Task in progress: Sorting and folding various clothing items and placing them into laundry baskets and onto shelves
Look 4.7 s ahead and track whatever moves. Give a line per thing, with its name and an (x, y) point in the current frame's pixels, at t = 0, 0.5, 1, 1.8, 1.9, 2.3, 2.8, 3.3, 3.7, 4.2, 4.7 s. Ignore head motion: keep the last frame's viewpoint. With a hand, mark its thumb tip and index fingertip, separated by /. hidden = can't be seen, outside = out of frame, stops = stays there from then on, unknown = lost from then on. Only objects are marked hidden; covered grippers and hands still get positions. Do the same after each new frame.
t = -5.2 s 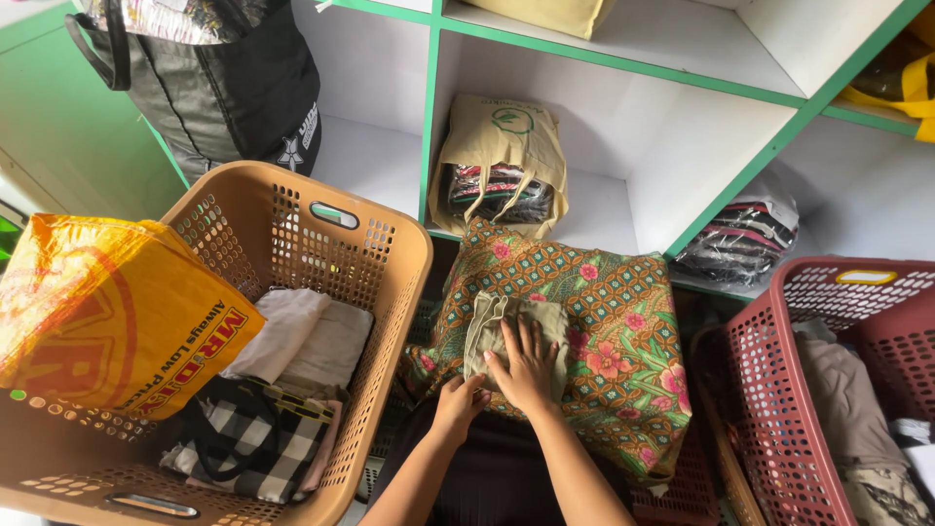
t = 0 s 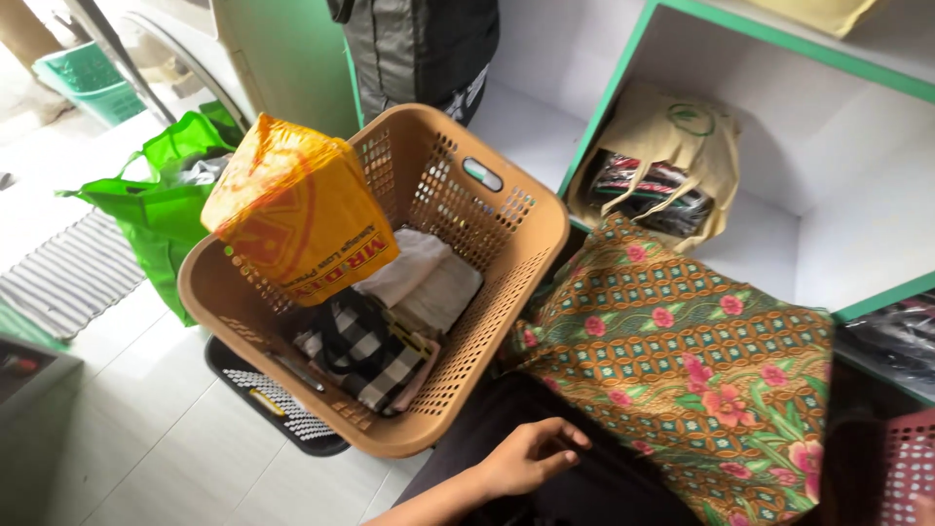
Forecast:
white shirt with blue trim: (405, 266) (405, 266) (405, 266) (405, 266) (405, 266) (451, 242) (451, 234) (481, 246) (493, 248) (486, 261) (489, 258)
left hand: (569, 458)/(581, 446) (541, 449)/(554, 436) (558, 446)/(570, 436) (449, 286)/(462, 277) (460, 268)/(476, 259) (426, 282)/(407, 279) (424, 275)/(409, 273) (484, 317)/(492, 311) (496, 321)/(484, 320) (442, 288)/(420, 275) (439, 283)/(430, 277)

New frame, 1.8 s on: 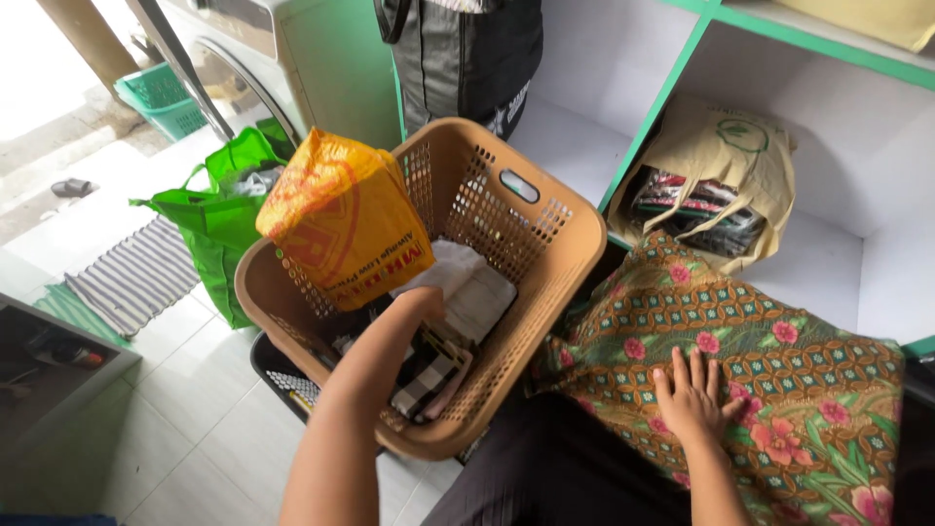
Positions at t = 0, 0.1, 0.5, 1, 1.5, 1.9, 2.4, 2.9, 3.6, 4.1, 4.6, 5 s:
white shirt with blue trim: (446, 272) (446, 272) (446, 272) (445, 270) (470, 280) (476, 283) (479, 291) (478, 291) (499, 243) (724, 269) outside outside
left hand: (448, 302)/(460, 293) (456, 284)/(472, 275) (428, 299)/(410, 295) (425, 291)/(411, 289) (484, 333)/(492, 327) (494, 337)/(483, 336) (444, 305)/(422, 292) (440, 299)/(432, 293) (537, 179)/(536, 170) outside outside outside
right hand: (658, 370)/(677, 353) (659, 371)/(678, 353) (656, 364)/(677, 347) (654, 361)/(674, 343) (652, 362)/(673, 344) (652, 360)/(673, 343) (651, 363)/(672, 345) (649, 362)/(671, 343) (644, 359)/(667, 341) (660, 324)/(704, 277) outside outside

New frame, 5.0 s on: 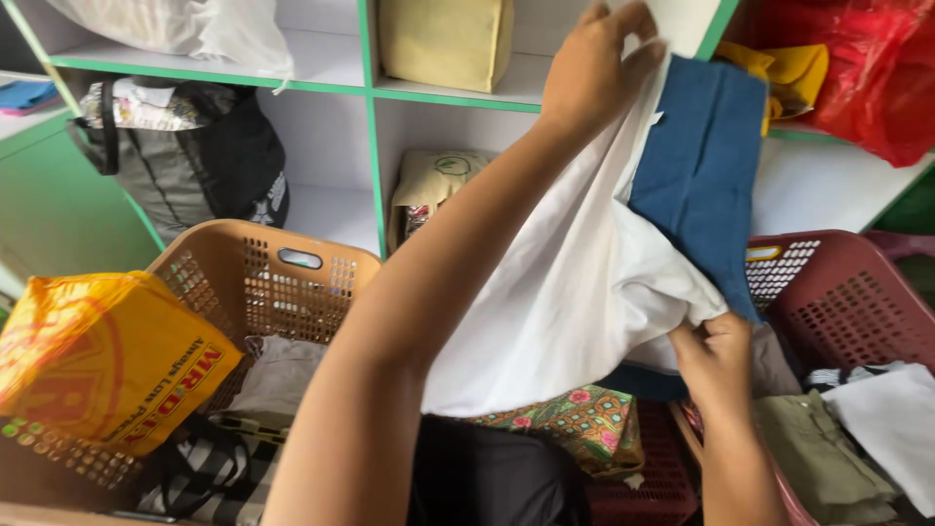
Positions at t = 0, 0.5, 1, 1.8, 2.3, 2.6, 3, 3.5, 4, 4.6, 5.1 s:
white shirt with blue trim: (599, 270) (754, 203) (487, 340) (477, 349) (498, 349) (503, 353) (501, 349) (494, 358) (509, 378) (499, 402) (500, 421)
left hand: (655, 48)/(644, 36) (639, 34)/(637, 14) (339, 274)/(342, 274) (391, 385)/(395, 377) (427, 486)/(423, 465) (426, 462)/(418, 430) (405, 395)/(393, 373) (385, 352)/(370, 334) (356, 387)/(353, 350) (425, 420)/(435, 362) (447, 385)/(433, 353)
right hand: (670, 319)/(672, 308) (871, 268)/(897, 246) (448, 440)/(430, 431) (398, 505)/(390, 486) (443, 508)/(435, 492) (476, 483)/(467, 462) (497, 393)/(501, 373) (538, 358)/(542, 337) (694, 354)/(716, 331) (477, 433)/(490, 386) (531, 409)/(520, 403)

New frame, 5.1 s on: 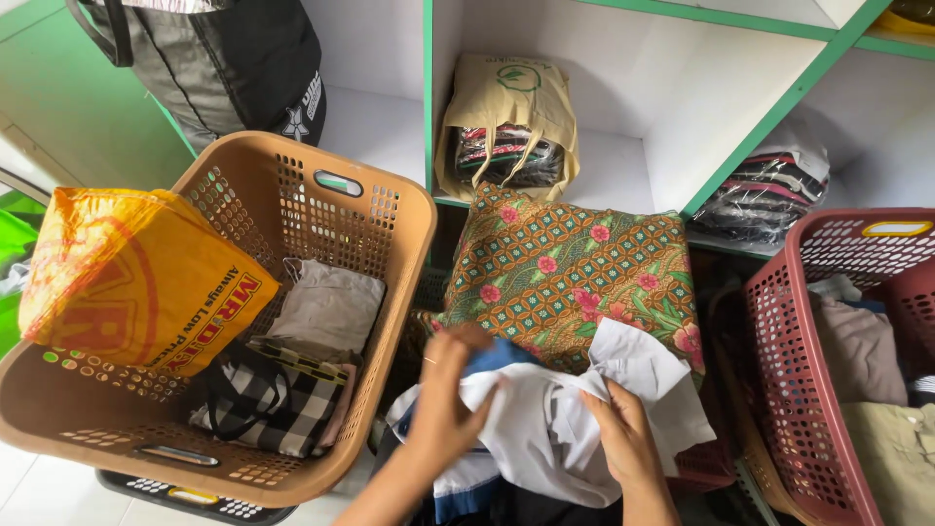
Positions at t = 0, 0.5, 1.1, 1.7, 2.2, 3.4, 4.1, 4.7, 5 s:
white shirt with blue trim: (555, 416) (554, 413) (555, 397) (558, 402) (555, 397) (549, 405) stops
left hand: (502, 380)/(488, 342) (501, 409)/(519, 386) (494, 401)/(505, 379) (528, 419)/(531, 404) (505, 397)/(511, 396) (513, 404)/(522, 408) (529, 441)/(542, 426) (523, 429)/(521, 428) (535, 448)/(530, 445)
right hand: (586, 396)/(572, 386) (620, 398)/(606, 379) (588, 400)/(589, 388) (545, 429)/(539, 415) (539, 433)/(535, 426) (559, 420)/(564, 408) (587, 406)/(578, 409) (570, 413)/(563, 418) (570, 413)/(563, 419)

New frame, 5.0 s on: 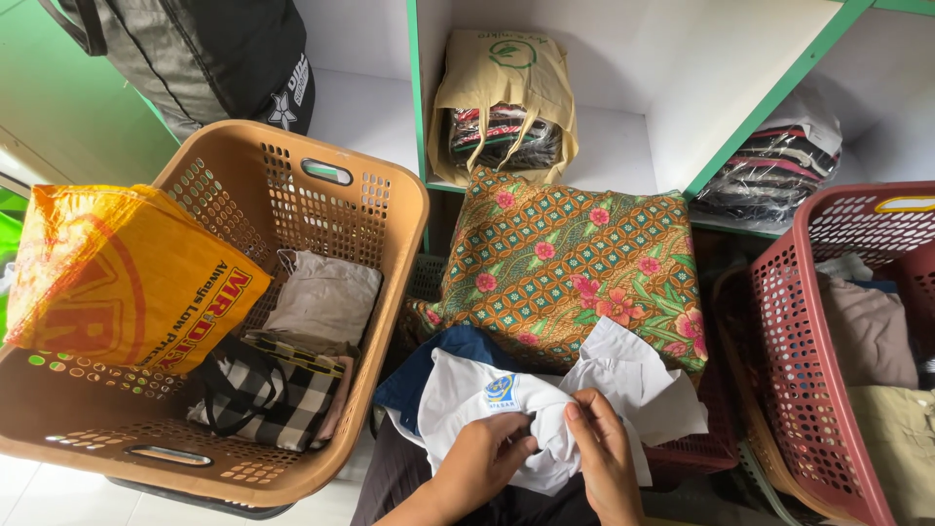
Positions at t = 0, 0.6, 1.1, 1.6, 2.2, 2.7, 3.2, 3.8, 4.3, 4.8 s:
white shirt with blue trim: (544, 408) (541, 405) (543, 407) (544, 403) (543, 403) (546, 408) (537, 419) (612, 422) (601, 419) (584, 415)
left hand: (531, 447)/(526, 445) (507, 415)/(498, 399) (508, 418)/(517, 400) (533, 438)/(527, 383) (515, 428)/(516, 377) (485, 388)/(496, 345) (519, 406)/(529, 364) (451, 410)/(416, 365) (408, 345)/(392, 324) (435, 371)/(441, 348)
right hand: (567, 410)/(560, 416) (550, 425)/(568, 400) (559, 434)/(559, 423) (595, 436)/(586, 424) (580, 436)/(574, 421) (590, 425)/(588, 413) (560, 435)/(565, 430) (897, 438)/(890, 417) unknown

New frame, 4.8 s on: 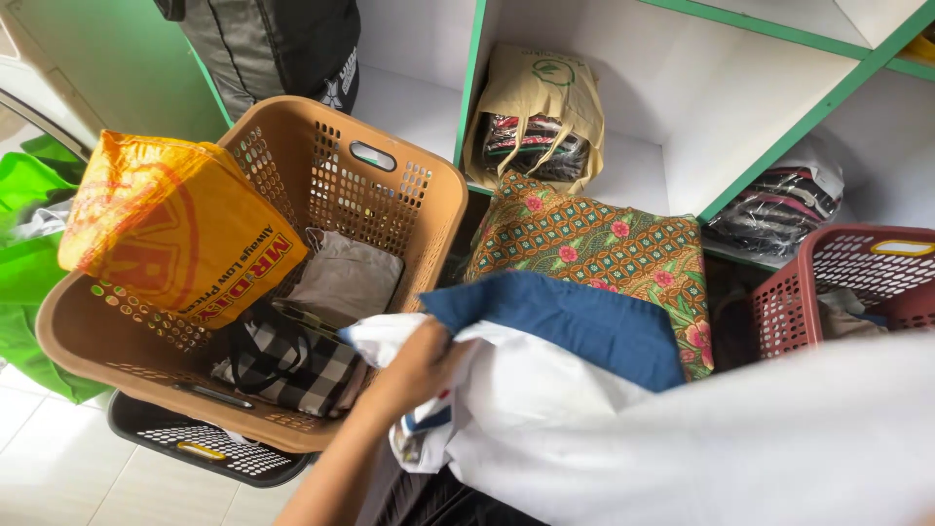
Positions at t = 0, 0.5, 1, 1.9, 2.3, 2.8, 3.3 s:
white shirt with blue trim: (599, 409) (582, 399) (570, 411) (566, 408) (577, 405) (574, 403) (570, 398)
left hand: (480, 343)/(484, 324) (494, 364)/(506, 352) (482, 362)/(493, 355) (485, 369)/(494, 375) (494, 375)/(506, 386) (492, 366)/(495, 360) (543, 409)/(532, 393)
right hand: (880, 364)/(909, 342) (524, 422)/(540, 386) (580, 413)/(578, 417) (605, 380)/(615, 352) (547, 428)/(549, 389) (559, 415)/(555, 409) (579, 394)/(577, 382)

